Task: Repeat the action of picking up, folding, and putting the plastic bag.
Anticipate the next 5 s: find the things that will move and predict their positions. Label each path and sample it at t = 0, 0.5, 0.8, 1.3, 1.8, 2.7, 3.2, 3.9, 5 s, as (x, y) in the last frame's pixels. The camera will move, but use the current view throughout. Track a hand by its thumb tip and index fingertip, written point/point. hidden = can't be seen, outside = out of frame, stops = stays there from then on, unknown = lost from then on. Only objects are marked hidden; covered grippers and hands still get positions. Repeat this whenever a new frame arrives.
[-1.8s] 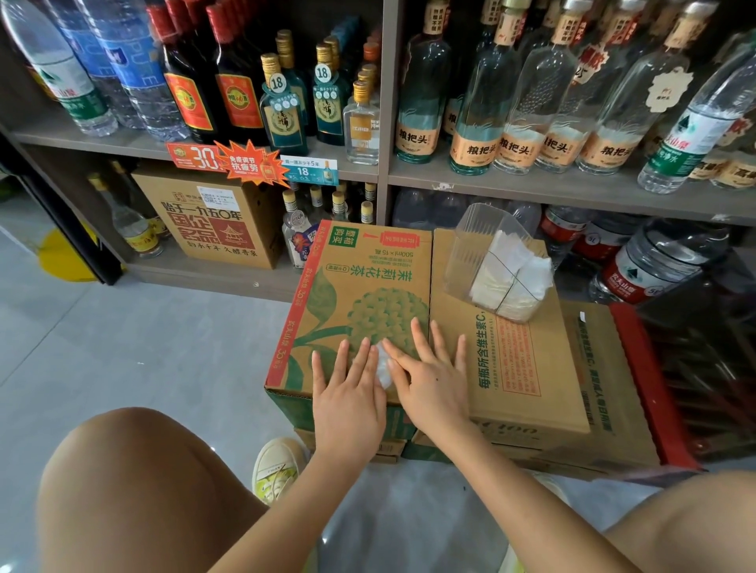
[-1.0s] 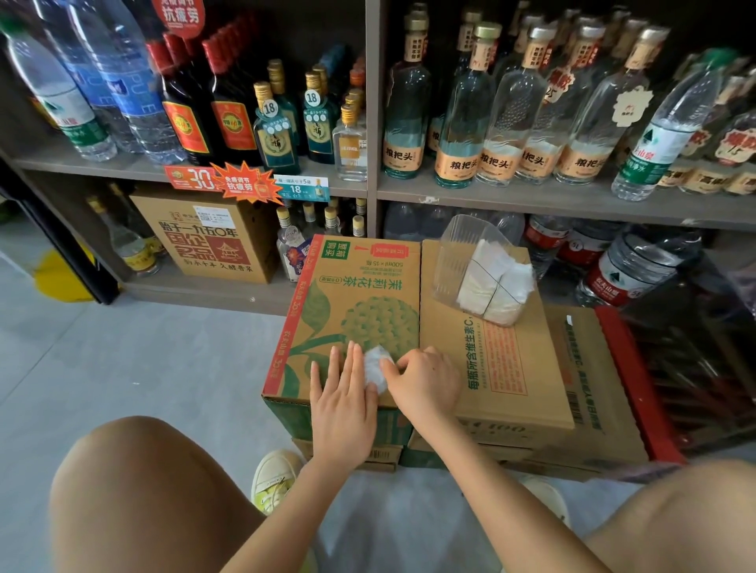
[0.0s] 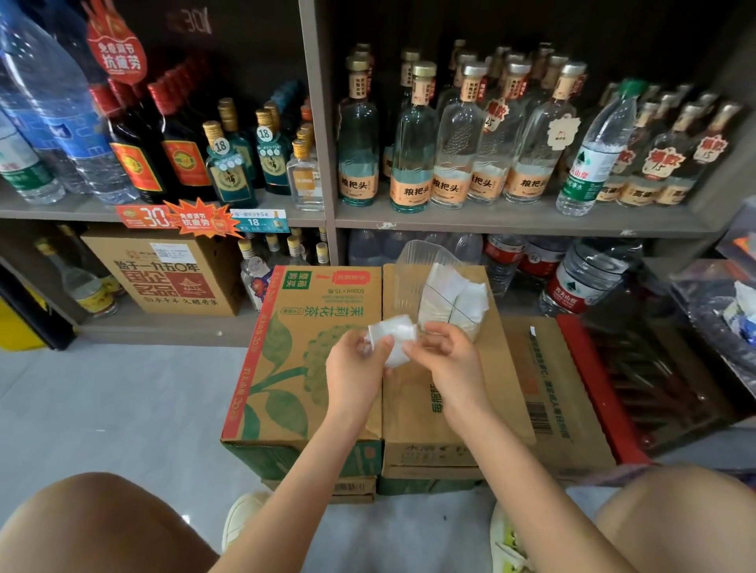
thin translucent plastic bag: (393, 338) (426, 322) (472, 314) (469, 301) (466, 311) (463, 323) (462, 327) hidden hidden
clear plastic divided container: (441, 289) (441, 289) (441, 289) (439, 297) (427, 306) (424, 309) (421, 312) (431, 300) (428, 290)
left hand: (389, 333)/(378, 336) (411, 313)/(415, 323) (421, 289)/(410, 288) (429, 285)/(399, 254) (419, 308)/(397, 267) (418, 322)/(394, 279) (416, 327)/(387, 282) (418, 288)/(392, 258) (365, 442)/(356, 407)
right hand: (403, 338)/(417, 327) (440, 316)/(435, 321) (480, 310)/(478, 308) (474, 293)/(477, 291) (461, 310)/(468, 306) (452, 327)/(455, 298) (443, 341)/(451, 310) (481, 307)/(488, 283) outside

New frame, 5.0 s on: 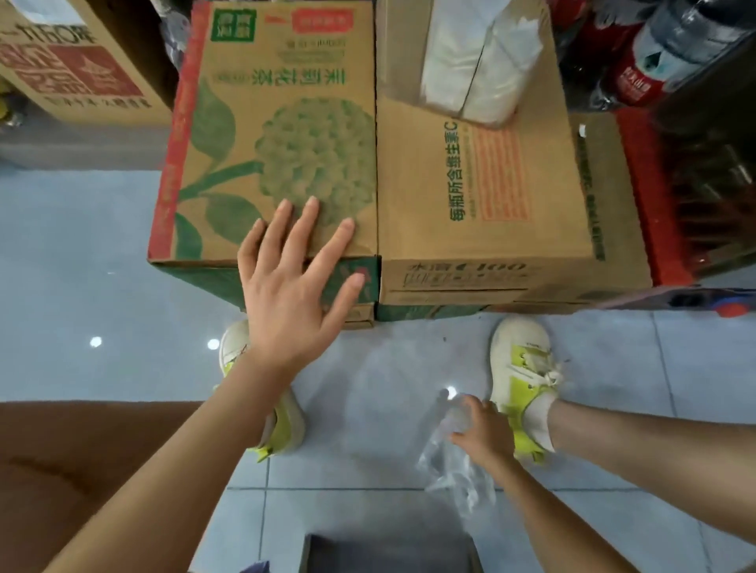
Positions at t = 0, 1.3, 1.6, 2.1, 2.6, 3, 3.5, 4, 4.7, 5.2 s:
thin translucent plastic bag: (455, 463) (444, 399) (428, 268) (437, 96) (335, 174) (289, 141) (378, 167) (344, 93) (402, 169) (395, 205)
left hand: (355, 262)/(341, 218) (356, 218)/(368, 241) (292, 45)/(300, 51) (397, 70)/outside outside outside outside outside (382, 69)/(375, 78) (446, 33)/(426, 63)
right hand: (444, 433)/(461, 396) (503, 279)/(504, 225) (559, 77)/(529, 96) outside (466, 68)/(458, 59) (361, 116)/(377, 111) outside (424, 102)/(431, 39) (516, 56)/outside (460, 95)/outside

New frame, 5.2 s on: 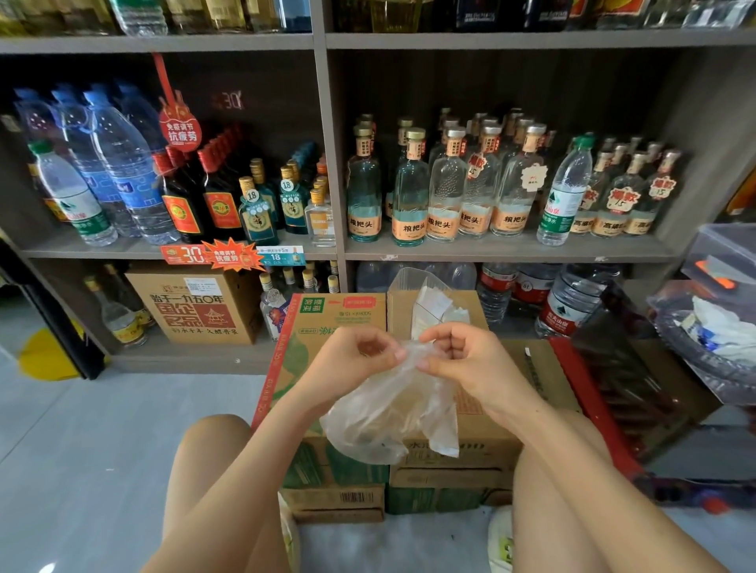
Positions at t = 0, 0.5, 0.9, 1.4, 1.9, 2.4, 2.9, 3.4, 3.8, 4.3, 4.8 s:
clear plastic divided container: (426, 302) (426, 302) (426, 302) (426, 302) (426, 302) (426, 302) (426, 302) (419, 303) (422, 287) (428, 293) (428, 293)
thin translucent plastic bag: (393, 404) (355, 402) (391, 402) (357, 341) (355, 359) (336, 372) (350, 367) (340, 370) (353, 368) (347, 417) (353, 401)
left hand: (407, 352)/(402, 356) (360, 337)/(355, 338) (335, 338)/(327, 343) (323, 365)/(320, 363) (301, 337)/(297, 354) (321, 399)/(310, 409) (291, 389)/(281, 403) (275, 381)/(267, 380) (329, 372)/(323, 350) (303, 360)/(306, 352) (311, 348)/(315, 343)
right hand: (413, 368)/(416, 339) (414, 383)/(414, 358) (449, 319)/(445, 306) (356, 390)/(384, 366) (375, 387)/(379, 394) (400, 377)/(407, 355) (431, 383)/(438, 371) (409, 347)/(412, 325) (407, 326)/(411, 303) (381, 361)/(383, 363) (392, 348)/(398, 357)

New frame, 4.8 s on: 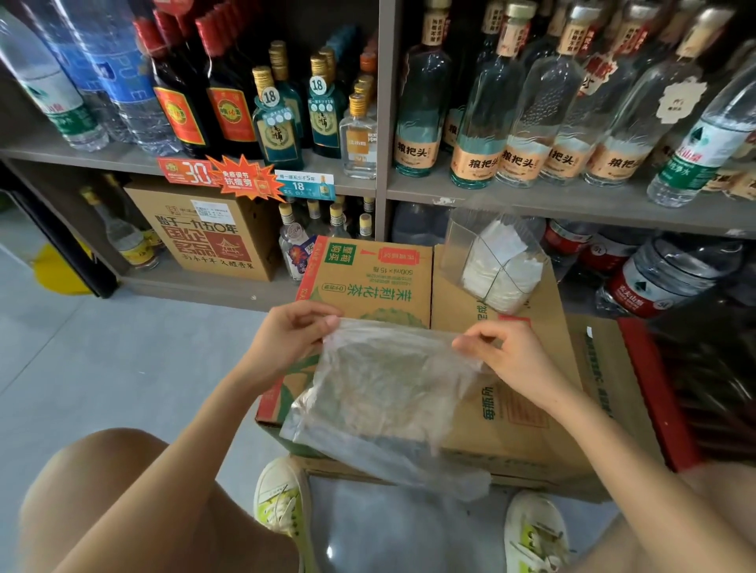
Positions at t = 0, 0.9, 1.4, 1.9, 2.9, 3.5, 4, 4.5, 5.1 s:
thin translucent plastic bag: (387, 402) (430, 404) (423, 381) (410, 357) (403, 364) (396, 369) (414, 365) (411, 366) (425, 366)
left hand: (337, 320)/(343, 314) (321, 339)/(323, 341) (323, 290)/(330, 281) (327, 288)/(333, 281) (369, 403)/(368, 381) (343, 350)/(343, 361) (383, 359)/(384, 335) (388, 367)/(386, 324) (395, 374)/(387, 335)
right hand: (449, 341)/(453, 351) (552, 348)/(529, 355) (494, 325)/(496, 331) (499, 303)/(503, 279) (412, 452)/(412, 415) (426, 341)/(416, 347) (428, 334)/(418, 334) (433, 371)/(437, 334) (435, 411)/(425, 398)

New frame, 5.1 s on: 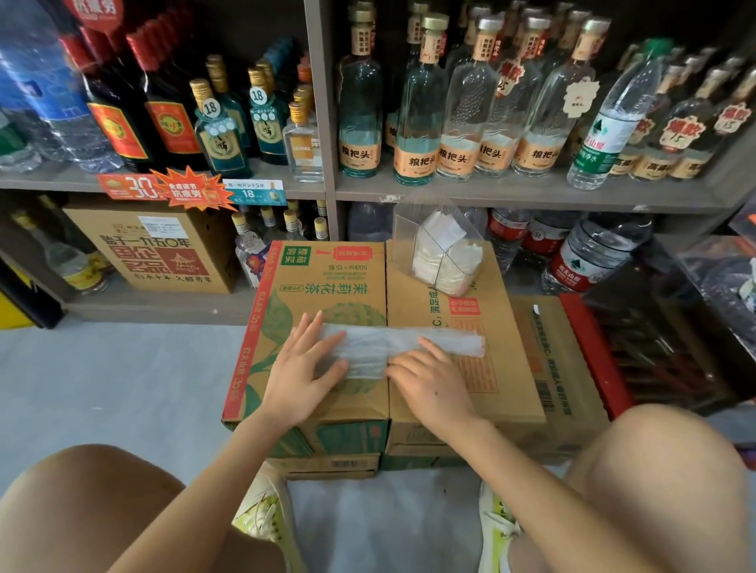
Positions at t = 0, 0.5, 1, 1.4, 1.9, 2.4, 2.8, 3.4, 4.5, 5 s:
thin translucent plastic bag: (384, 350) (379, 375) (388, 373) (384, 376) (383, 377) (373, 392) (353, 361) (354, 360) (334, 371) (343, 372)
left hand: (354, 358)/(346, 326) (319, 353)/(320, 354) (365, 362)/(356, 350) (374, 372)/(362, 335) (361, 365)/(349, 319) (385, 395)/(384, 385) (353, 364)/(360, 357) (346, 361)/(350, 353) (316, 336)/(308, 322) (324, 336)/(316, 323)
right hand: (398, 391)/(387, 380) (399, 355)/(395, 350) (405, 348)/(398, 345) (399, 368)/(398, 332) (411, 426)/(411, 374) (413, 396)/(404, 376) (376, 403)/(371, 341) (371, 356)/(366, 353) (340, 373)/(352, 372) (367, 359)/(363, 336)

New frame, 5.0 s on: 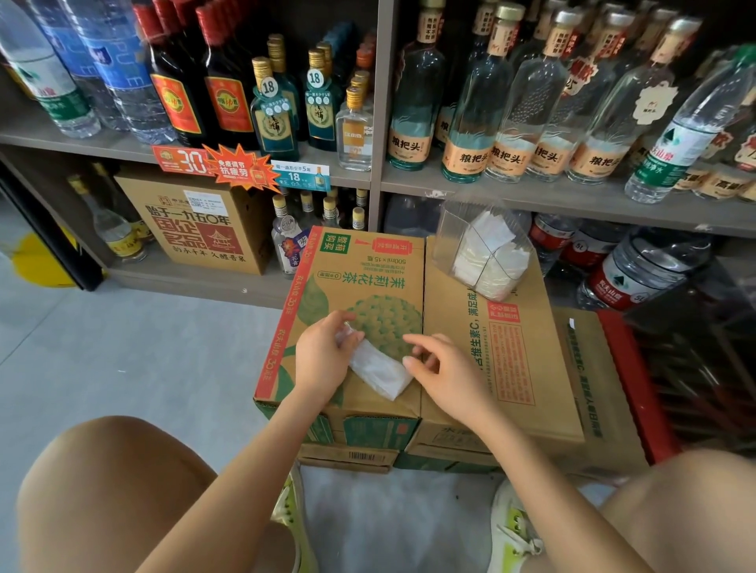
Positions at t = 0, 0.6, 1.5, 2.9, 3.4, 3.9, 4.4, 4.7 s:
thin translucent plastic bag: (376, 365) (392, 376) (392, 357) (431, 359) (435, 364) (439, 327) (458, 309) (482, 280)
left hand: (359, 327)/(351, 313) (381, 371)/(386, 346) (369, 376)/(359, 355) (404, 335)/(420, 347) (436, 365)/(425, 321) (437, 331)/(430, 306) (447, 283)/(452, 292) (476, 255)/(478, 265)
right hand: (403, 354)/(399, 331) (403, 377)/(388, 346) (431, 353)/(438, 365) (441, 350)/(442, 337) (453, 343)/(441, 335) (444, 337)/(442, 352) (463, 318)/(455, 316) (489, 286)/(490, 283)

